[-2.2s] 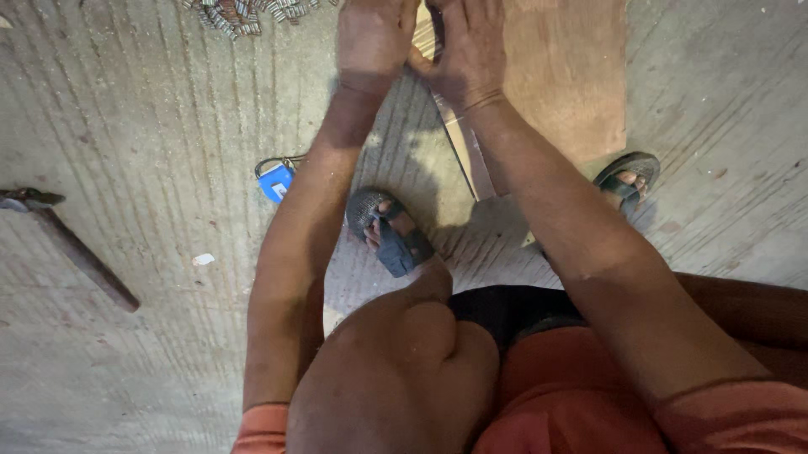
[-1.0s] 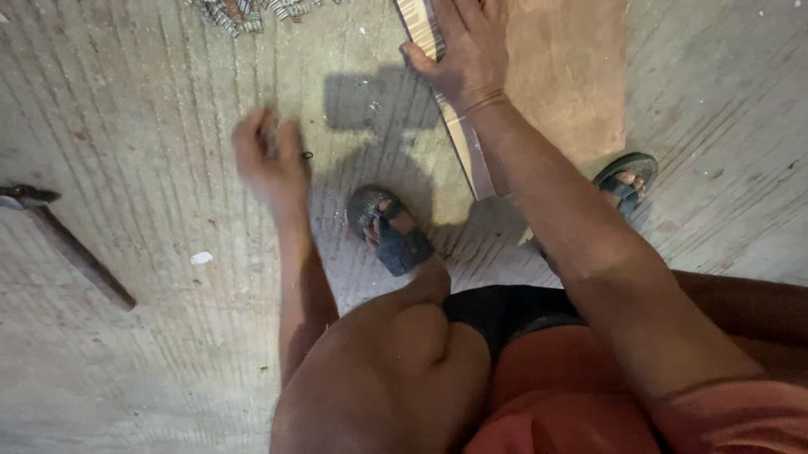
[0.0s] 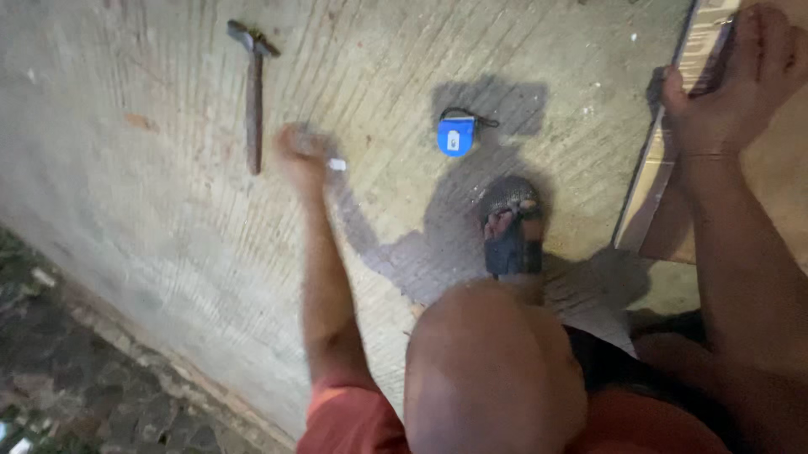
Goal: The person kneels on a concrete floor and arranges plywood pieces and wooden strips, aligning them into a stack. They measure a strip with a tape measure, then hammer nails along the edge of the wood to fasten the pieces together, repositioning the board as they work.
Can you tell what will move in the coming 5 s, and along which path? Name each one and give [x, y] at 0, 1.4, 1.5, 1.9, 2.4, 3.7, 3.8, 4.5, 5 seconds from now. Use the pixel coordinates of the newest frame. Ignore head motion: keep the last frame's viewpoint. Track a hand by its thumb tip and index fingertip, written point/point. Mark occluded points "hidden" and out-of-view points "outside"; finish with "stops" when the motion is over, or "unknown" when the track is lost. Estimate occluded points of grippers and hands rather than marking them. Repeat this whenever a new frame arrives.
hammer with wooden handle: [254, 95] [290, 103] [301, 68] [573, 96] [588, 100] [594, 111] [589, 109] [571, 101] [551, 107]
plywood board with pale edge strip: [770, 158] [792, 146] [794, 147] [785, 153] stops
left hand: [320, 128]/[291, 115] [358, 47]/[343, 45] [389, 84]/[362, 69] [572, 139]/[568, 120] [583, 135]/[579, 120] [580, 148]/[576, 117] [582, 140]/[572, 111] [568, 136]/[560, 112] [543, 147]/[534, 117]
right hand: [671, 88]/[741, 18] [656, 80]/[733, 15] [656, 78]/[731, 15] [650, 79]/[721, 17] [655, 82]/[727, 19] [657, 83]/[733, 17] stops

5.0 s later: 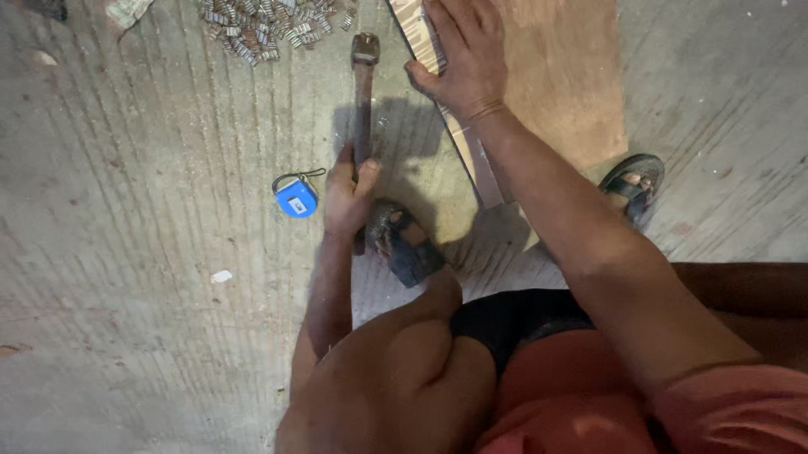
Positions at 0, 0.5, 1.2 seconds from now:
hammer with wooden handle: [362, 126] [376, 122] [380, 114]
left hand: [373, 163]/[355, 140] [380, 159]/[361, 136] [383, 155]/[370, 129]

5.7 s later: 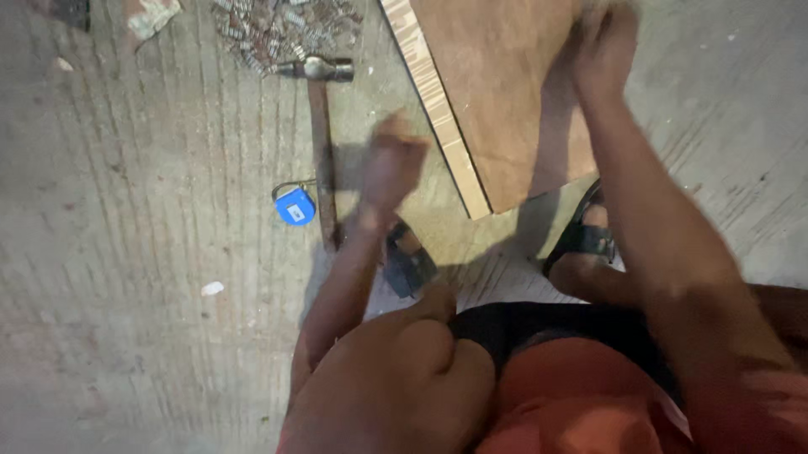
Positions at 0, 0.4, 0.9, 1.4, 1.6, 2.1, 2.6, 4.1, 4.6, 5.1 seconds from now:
plywood board with pale edge strip: [511, 82] [533, 101] [458, 111] [489, 116] [469, 114] [469, 111] [467, 111] [464, 113] [465, 112] [470, 114]
left hand: [427, 136]/[413, 115] [488, 99]/[481, 38] unknown
right hand: [590, 6]/[594, 18] [580, 121]/[576, 132] [432, 215]/[438, 185] [613, 133]/[615, 132] [604, 123]/[607, 125] [588, 124]/[595, 123] [585, 129]/[592, 127] [535, 65]/[539, 60] [516, 50]/[519, 49] [499, 62]/[508, 59]

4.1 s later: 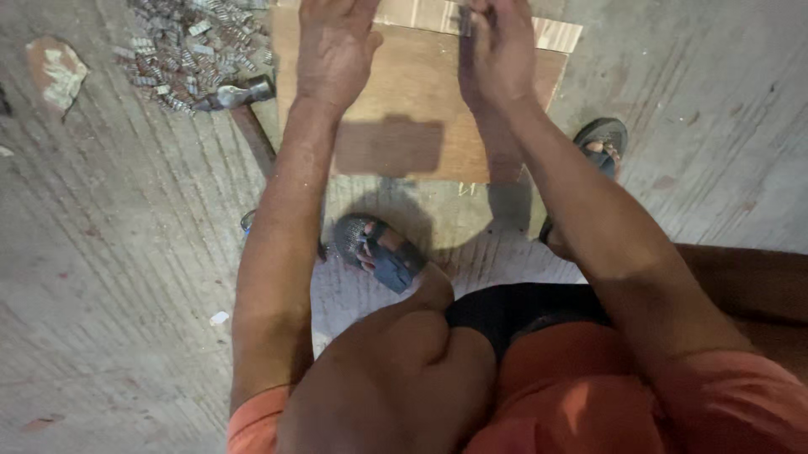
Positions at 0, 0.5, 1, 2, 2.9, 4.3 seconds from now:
right hand: [478, 20]/[480, 13] [452, 9]/[455, 7] [436, 26]/[445, 22] [419, 39]/[423, 22] unknown

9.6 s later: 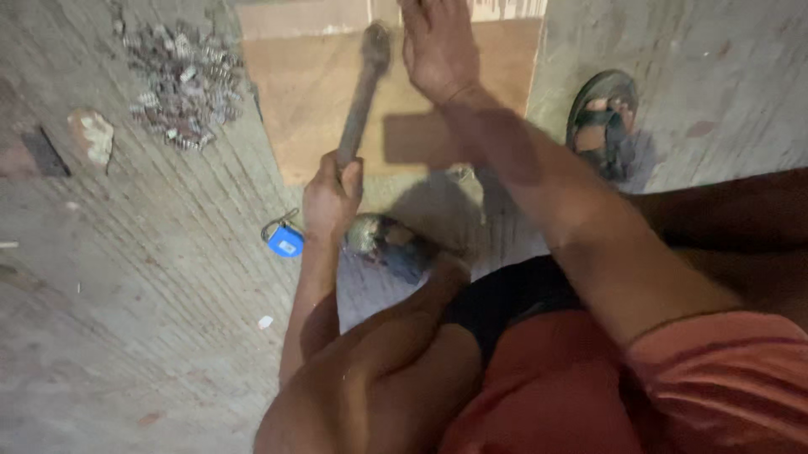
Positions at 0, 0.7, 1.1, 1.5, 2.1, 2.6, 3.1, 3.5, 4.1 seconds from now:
hammer with wooden handle: [355, 124] [337, 106] [220, 368] [219, 111] [125, 155] [298, 134] [333, 110] [347, 121] [324, 201]
left hand: [357, 169]/[344, 160] [338, 148]/[323, 144] [303, 241]/[280, 236] [282, 175]/[279, 175] [256, 173]/[243, 140] [321, 184]/[302, 165] [348, 167]/[328, 150] [357, 171]/[341, 161] [334, 232]/[342, 235]

